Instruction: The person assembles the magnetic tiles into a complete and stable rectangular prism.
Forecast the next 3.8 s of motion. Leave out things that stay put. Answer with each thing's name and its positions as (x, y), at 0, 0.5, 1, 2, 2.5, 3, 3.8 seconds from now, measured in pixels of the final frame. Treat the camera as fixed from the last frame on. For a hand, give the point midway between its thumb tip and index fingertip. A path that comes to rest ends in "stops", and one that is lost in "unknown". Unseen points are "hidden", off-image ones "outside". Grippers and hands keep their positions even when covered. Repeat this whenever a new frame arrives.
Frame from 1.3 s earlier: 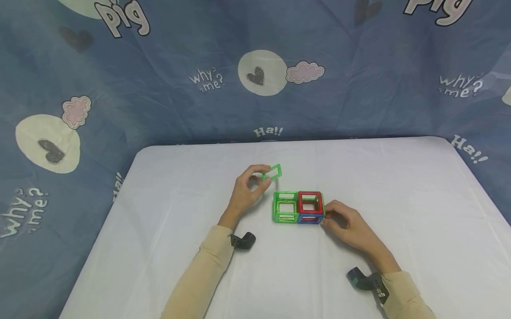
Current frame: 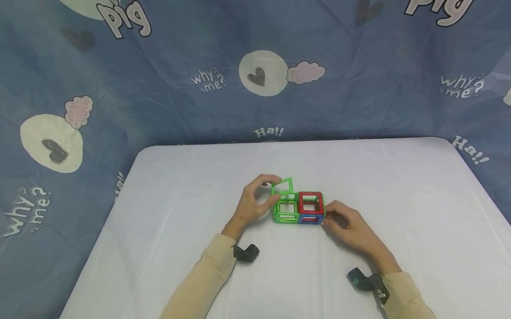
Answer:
green square magnetic tile: (283, 187) (284, 190) (285, 193) (288, 200) stops
left hand: (272, 189) (272, 192) (275, 194) (279, 202) stops

